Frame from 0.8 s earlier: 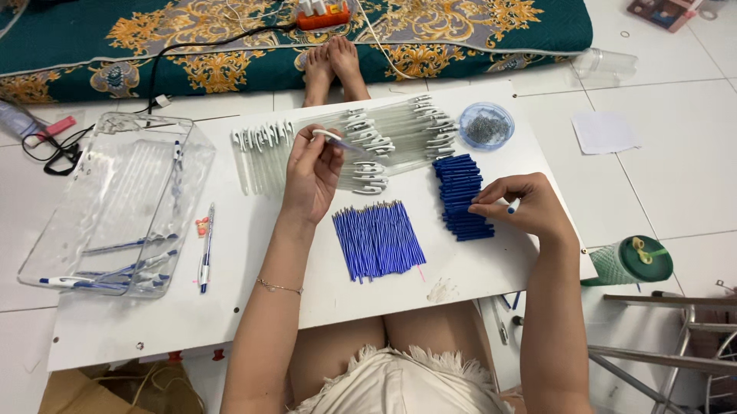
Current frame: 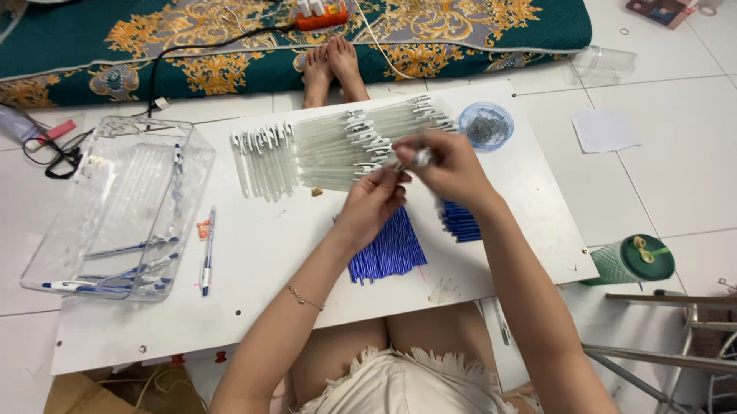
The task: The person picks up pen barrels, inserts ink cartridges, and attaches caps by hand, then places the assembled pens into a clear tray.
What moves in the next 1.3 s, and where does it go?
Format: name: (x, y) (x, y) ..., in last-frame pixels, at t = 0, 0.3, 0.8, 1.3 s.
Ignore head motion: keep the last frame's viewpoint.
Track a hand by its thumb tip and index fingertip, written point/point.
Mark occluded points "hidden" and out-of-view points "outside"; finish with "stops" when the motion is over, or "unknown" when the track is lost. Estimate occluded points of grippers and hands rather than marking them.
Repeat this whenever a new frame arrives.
clear pen barrel with white clip: (405, 163) (470, 82) (430, 115) (508, 96)
blue ink cartridge: (394, 171) (417, 157) (410, 168) (337, 241)
blue and white pen piece: (424, 156) (487, 105) (465, 139) (503, 102)
left hand: (394, 172)/(403, 167) (402, 179)/(419, 174) (406, 179)/(423, 173) (350, 257)/(350, 242)
right hand: (398, 153)/(395, 146) (454, 92)/(439, 103) (419, 140)/(423, 146) (491, 107)/(503, 133)

